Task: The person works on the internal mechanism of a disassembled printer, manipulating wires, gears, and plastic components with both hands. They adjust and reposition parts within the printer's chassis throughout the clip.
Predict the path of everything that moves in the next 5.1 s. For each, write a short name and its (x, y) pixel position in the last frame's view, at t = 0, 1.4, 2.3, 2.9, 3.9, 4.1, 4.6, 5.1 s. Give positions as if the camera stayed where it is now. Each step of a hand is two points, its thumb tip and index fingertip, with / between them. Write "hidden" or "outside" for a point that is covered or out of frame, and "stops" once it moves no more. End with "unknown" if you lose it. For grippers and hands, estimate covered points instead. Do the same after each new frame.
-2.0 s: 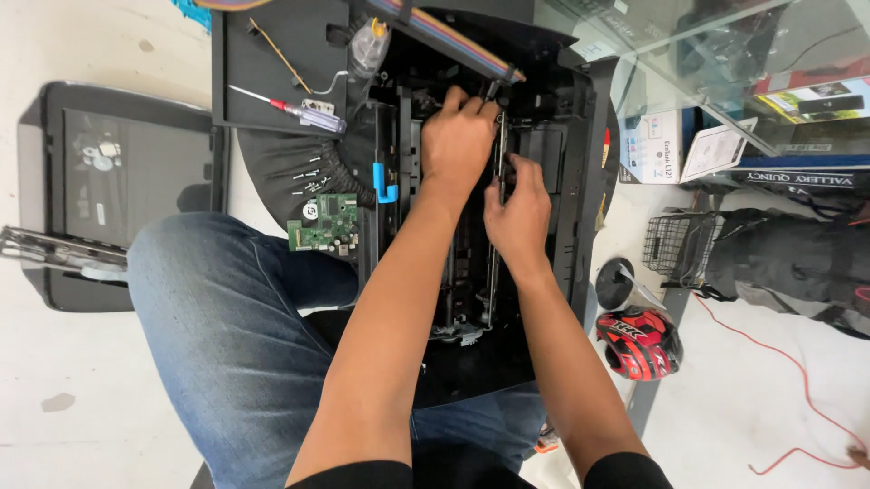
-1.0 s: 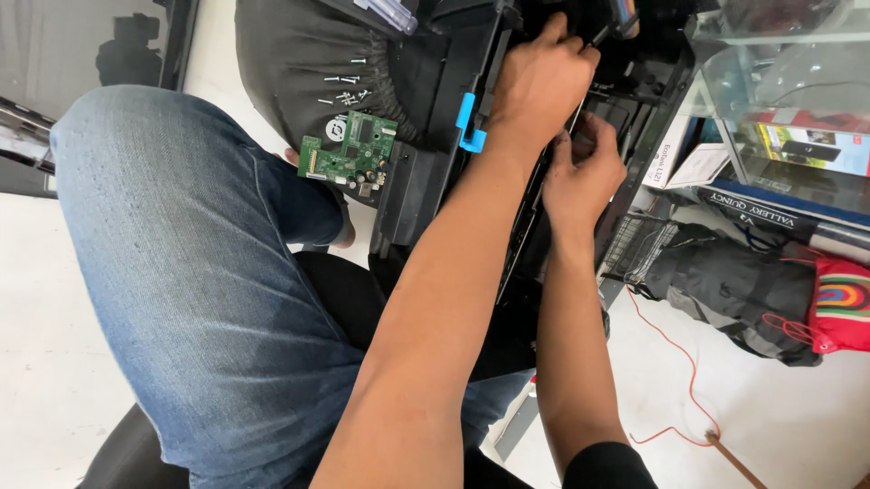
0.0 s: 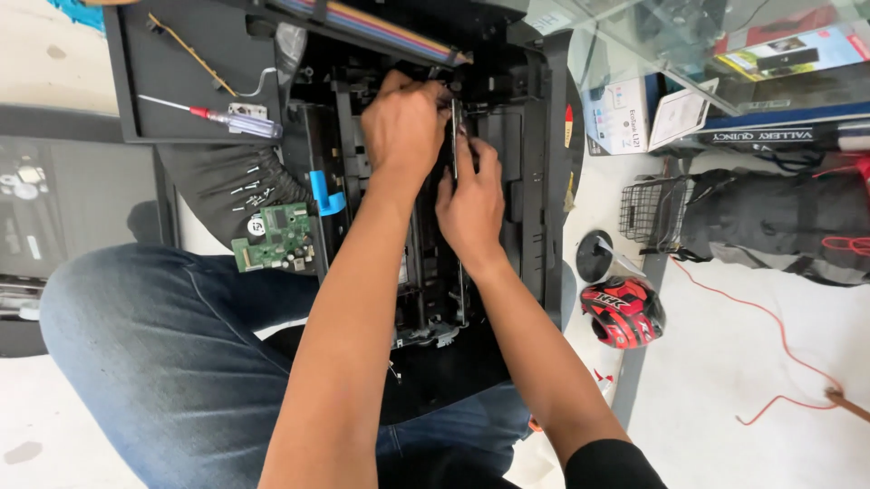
left hand: (446, 114)/(441, 97) (439, 108)/(441, 100) (430, 108)/(436, 103) (427, 104)/(436, 90) (427, 95)/(426, 74) (427, 94)/(426, 82) (415, 113)/(433, 104) (421, 116)/(440, 101)

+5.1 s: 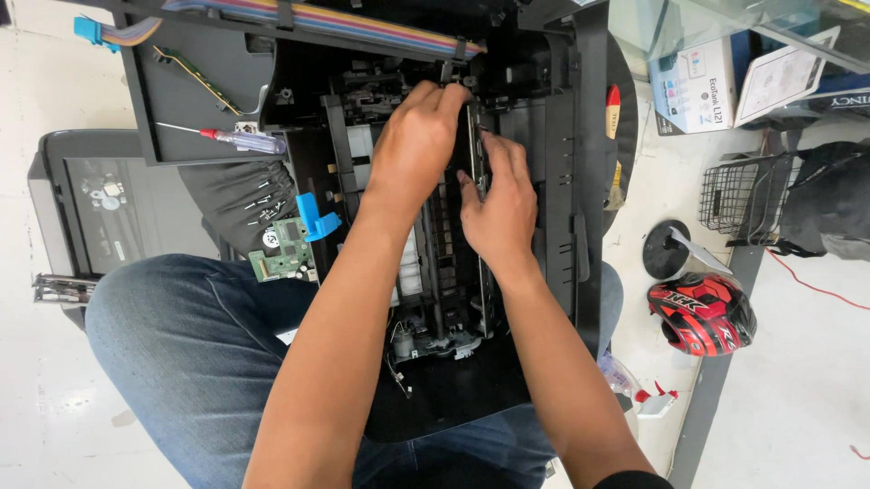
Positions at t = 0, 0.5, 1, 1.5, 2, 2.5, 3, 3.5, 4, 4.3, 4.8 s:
left hand: (437, 121)/(455, 104) (444, 118)/(461, 94) (449, 112)/(457, 100) (449, 113)/(453, 98) (460, 112)/(459, 111) (459, 112)/(459, 108) (459, 111)/(460, 104) (451, 109)/(452, 105) (456, 115)/(456, 105) (457, 113)/(457, 97) (404, 267)/(402, 236)
right hand: (468, 174)/(484, 133) (468, 175)/(485, 133) (467, 174)/(482, 134) (467, 175)/(480, 130) (466, 173)/(484, 132) (465, 175)/(480, 135) (467, 176)/(481, 134) (467, 176)/(482, 136) (462, 177)/(480, 139) (463, 176)/(478, 140) (540, 246)/(541, 217)

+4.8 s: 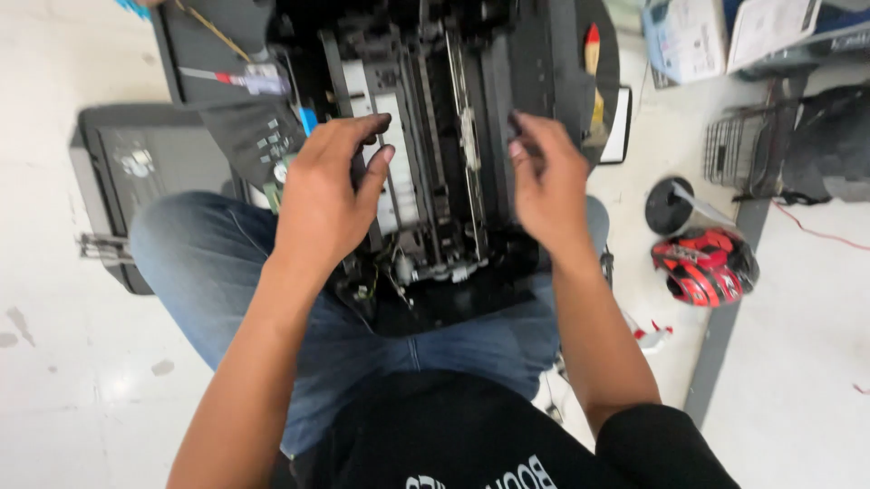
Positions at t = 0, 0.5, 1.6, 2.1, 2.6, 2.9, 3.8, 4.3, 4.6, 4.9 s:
left hand: (390, 153)/(386, 122) (444, 245)/(444, 214) (475, 258)/(454, 213) (464, 247)/(460, 198) (468, 251)/(460, 198) (469, 247)/(459, 197) (468, 247)/(462, 189) (463, 186)/(441, 159) (457, 85)/(418, 47) (463, 77)/(421, 31)
right hand: (516, 146)/(516, 120) (562, 247)/(565, 234) (523, 271)/(523, 260) (485, 274)/(496, 260) (482, 266)/(493, 263) (481, 263)/(493, 265) (482, 269)/(490, 254) (479, 265)/(482, 242) stops

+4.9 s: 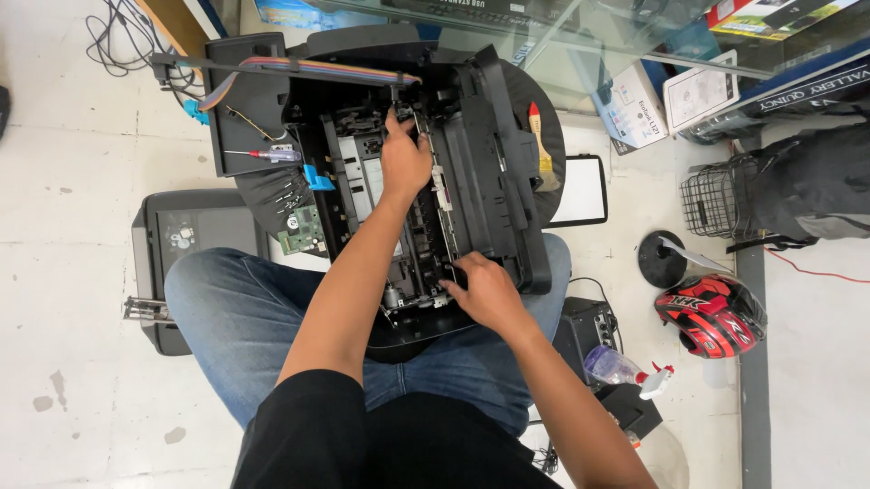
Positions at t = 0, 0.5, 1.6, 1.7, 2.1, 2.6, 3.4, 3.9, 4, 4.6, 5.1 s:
left hand: (424, 139)/(390, 112) (428, 164)/(398, 151) (429, 175)/(394, 168) (431, 175)/(395, 169) (427, 175)/(396, 171) (393, 152)/(377, 145) (197, 292)/(198, 289) (300, 295)/(294, 287) (319, 295)/(308, 285) (320, 262)/(303, 253) (323, 261)/(303, 255)
right hand: (448, 285)/(454, 262) (441, 282)/(441, 247) (439, 286)/(438, 249) (439, 287)/(439, 249) (435, 290)/(436, 250) (427, 281)/(434, 238) (424, 281)/(434, 235) (423, 280)/(433, 236) (422, 278)/(433, 235) (420, 280)/(429, 237) (423, 273)/(433, 232)

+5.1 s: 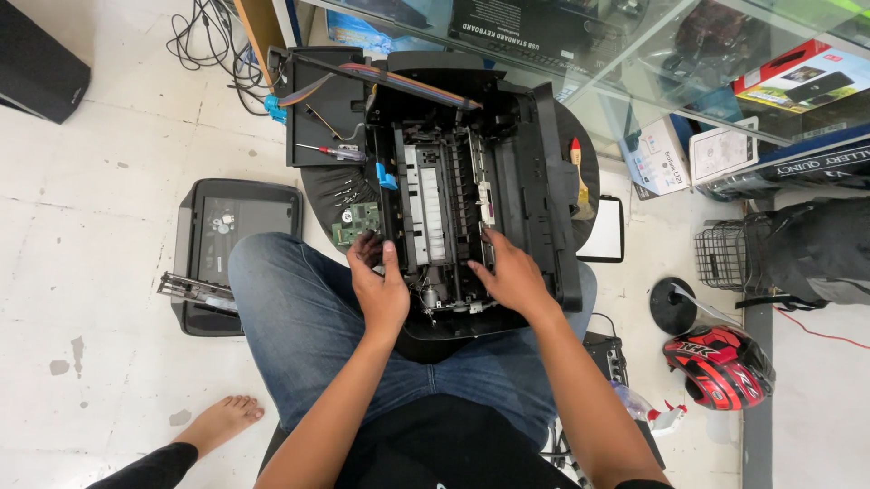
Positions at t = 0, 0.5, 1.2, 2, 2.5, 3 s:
left hand: (389, 243)/(369, 237) (391, 245)/(367, 237) (394, 247)/(367, 240) (382, 246)/(362, 239) (308, 239)/(301, 235) (328, 236)/(317, 237)
right hand: (474, 269)/(486, 233) (479, 267)/(491, 234) (574, 269)/(572, 268) (556, 265)/(557, 265) (569, 259)/(572, 259) (560, 267)/(565, 265)

